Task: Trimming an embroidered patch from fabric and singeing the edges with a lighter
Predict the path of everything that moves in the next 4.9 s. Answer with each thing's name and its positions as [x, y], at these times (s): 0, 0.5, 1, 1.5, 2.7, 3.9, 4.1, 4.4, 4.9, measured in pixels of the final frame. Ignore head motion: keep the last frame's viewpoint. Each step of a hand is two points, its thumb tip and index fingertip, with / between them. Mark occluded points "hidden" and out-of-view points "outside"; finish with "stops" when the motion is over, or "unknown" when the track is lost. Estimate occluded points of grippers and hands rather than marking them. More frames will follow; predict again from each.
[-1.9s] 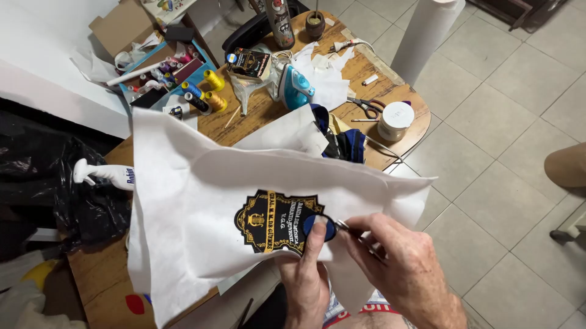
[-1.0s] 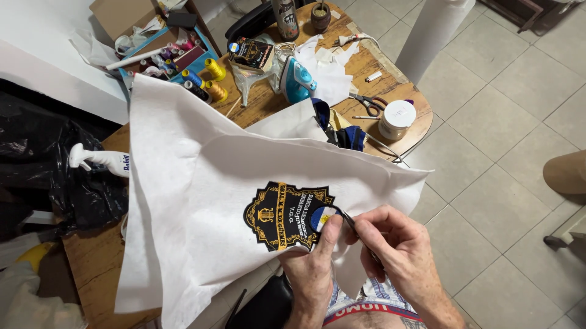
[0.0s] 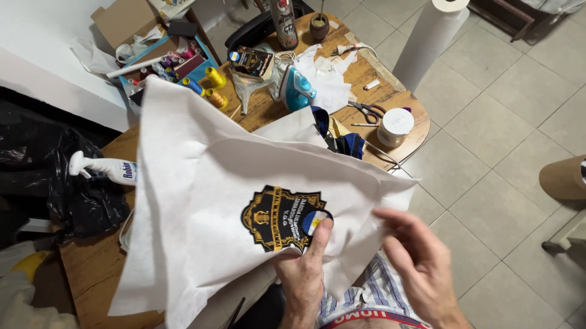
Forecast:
white fabric with embroidered patch: [256, 208] [300, 189] [311, 188] [311, 191] [311, 191] [308, 203] [310, 203] [329, 212] [340, 214]
small metal thread snips: [370, 223] [382, 208] [391, 222] [395, 229] hidden [396, 227] [390, 227] hidden hidden
left hand: [329, 224]/[292, 204] [347, 238]/[331, 210] [350, 237]/[344, 217] [351, 246]/[344, 224] [334, 275]/[342, 245] [343, 258]/[339, 228] [345, 259]/[333, 229] [348, 266]/[347, 234] [346, 257]/[333, 218]
right hand: [385, 239]/[377, 215] [353, 242]/[346, 203] [360, 241]/[350, 219] [370, 260]/[360, 239] [361, 253]/[351, 229] [359, 257]/[360, 227] [354, 256]/[350, 220] [362, 276]/[345, 232] [356, 257]/[360, 209]

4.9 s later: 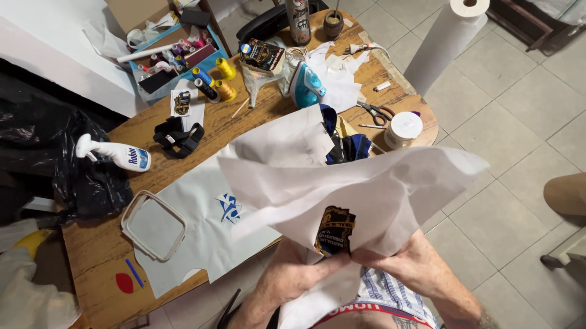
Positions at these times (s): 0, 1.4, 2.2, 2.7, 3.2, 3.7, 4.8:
white fabric with embroidered patch: [343, 215] [340, 209] [340, 212] [349, 224] [313, 205] [315, 207] [319, 214]
small metal thread snips: hidden hidden hidden hidden [439, 209] [389, 249] [372, 257]
left hand: [348, 258]/[336, 218] [339, 246]/[335, 219] [344, 249]/[337, 219] [345, 262]/[341, 271] [328, 248]/[321, 230] [337, 260]/[340, 250] [343, 265]/[341, 233]
right hand: [357, 258]/[364, 211] [351, 237]/[362, 242] [351, 242]/[396, 245] [353, 260]/[346, 245] [419, 204]/[407, 188] [394, 248]/[354, 228] [375, 244]/[377, 280]

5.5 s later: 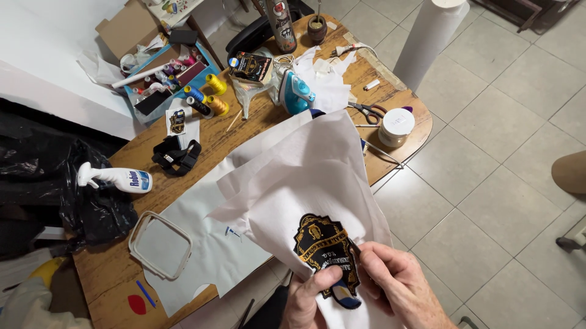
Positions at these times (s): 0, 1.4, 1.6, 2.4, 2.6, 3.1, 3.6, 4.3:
white fabric with embroidered patch: [309, 219] [307, 221] [306, 253] [302, 261] [285, 244] [299, 202] [302, 201] [320, 206]
small metal thread snips: [363, 259] [364, 257] [432, 275] [363, 255] [368, 223] [389, 225] [390, 227] [373, 277]
left hand: [336, 269]/[339, 242] [336, 274]/[335, 236] [317, 259]/[321, 250] [297, 228]/[291, 227] [312, 251]/[303, 239] [327, 259]/[311, 225] [323, 253]/[311, 225] [336, 265]/[330, 281]
right hand: [362, 250]/[352, 272] [368, 253]/[363, 278] [436, 228]/[425, 252] [350, 285]/[343, 261] [347, 251]/[353, 240] [352, 234]/[367, 233] [352, 240]/[376, 235] [381, 270]/[369, 277]

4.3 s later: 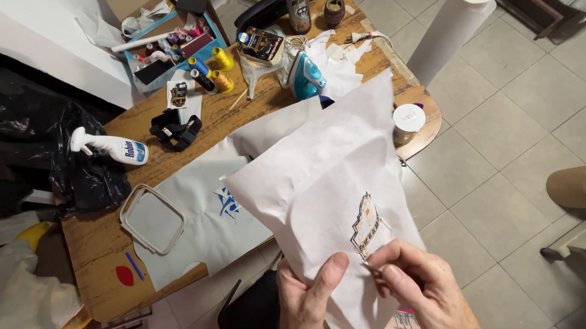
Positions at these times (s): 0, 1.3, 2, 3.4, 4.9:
white fabric with embroidered patch: [330, 196] [340, 196] [335, 194] [330, 199] [308, 206]
left hand: [343, 259]/[334, 274] [339, 262]/[343, 267] [341, 266]/[341, 248] [343, 273]/[328, 238] [351, 283]/[340, 253]
right hand: [387, 267]/[372, 273] [376, 266]/[367, 274] [379, 267]/[371, 274] [380, 279]/[376, 278] [377, 272]/[373, 281]

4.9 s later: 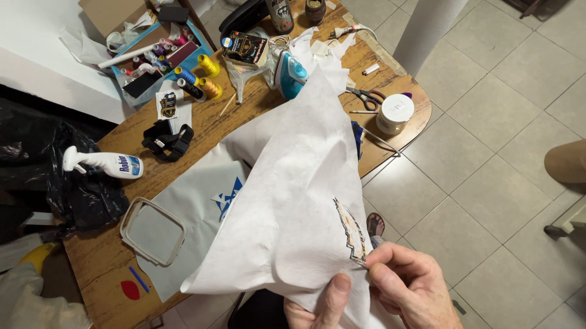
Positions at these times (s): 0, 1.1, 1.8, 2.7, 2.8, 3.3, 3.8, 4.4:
white fabric with embroidered patch: [298, 206] [300, 204] [388, 207] [381, 201] [374, 207] [344, 173] [350, 169] [345, 167]
small metal thread snips: [368, 269] [371, 272] hidden hidden hidden hidden [362, 249] [363, 246]
left hand: [345, 279]/[333, 249] [345, 280]/[323, 246] [332, 248]/[333, 251] [328, 242]/[331, 229] [330, 241]/[331, 237] [324, 223]/[318, 216] [333, 221]/[307, 203] [333, 220]/[305, 198]
right hand: [371, 265]/[368, 274] [380, 270]/[369, 273] [480, 264]/[487, 238] [429, 218]/[424, 199] [426, 221]/[418, 199] [444, 276]/[415, 269] [373, 246]/[353, 271] [371, 240]/[355, 269]

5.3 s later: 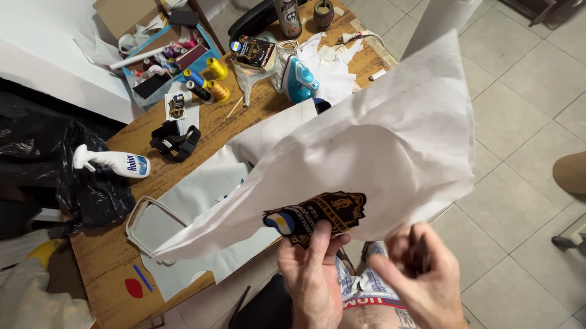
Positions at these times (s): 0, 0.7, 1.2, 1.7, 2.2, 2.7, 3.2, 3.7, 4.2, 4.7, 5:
white fabric with embroidered patch: [348, 164] [358, 171] [355, 179] [355, 187] [347, 208] [316, 187] [304, 198] [309, 192] [307, 205] stops
small metal thread snips: [417, 253] hidden hidden hidden hidden [515, 216] [391, 206] [428, 184] hidden hidden hidden
left hand: [323, 225]/[317, 213] [345, 225]/[348, 222] [347, 228]/[344, 224] [348, 233]/[344, 226] [325, 247]/[326, 231] [317, 222]/[323, 222] [338, 220]/[333, 219] [340, 225]/[341, 229] [346, 224]/[338, 244] [344, 230]/[328, 260] [341, 231]/[337, 256]
right hand: [372, 257]/[391, 253] [367, 228]/[390, 195] [368, 226]/[376, 190] [371, 232]/[367, 210] [371, 241]/[362, 219] [453, 204]/[490, 194] [352, 224]/[361, 193] [387, 206]/[398, 163] [355, 229]/[363, 207] [357, 237]/[353, 217] [355, 236]/[354, 209]

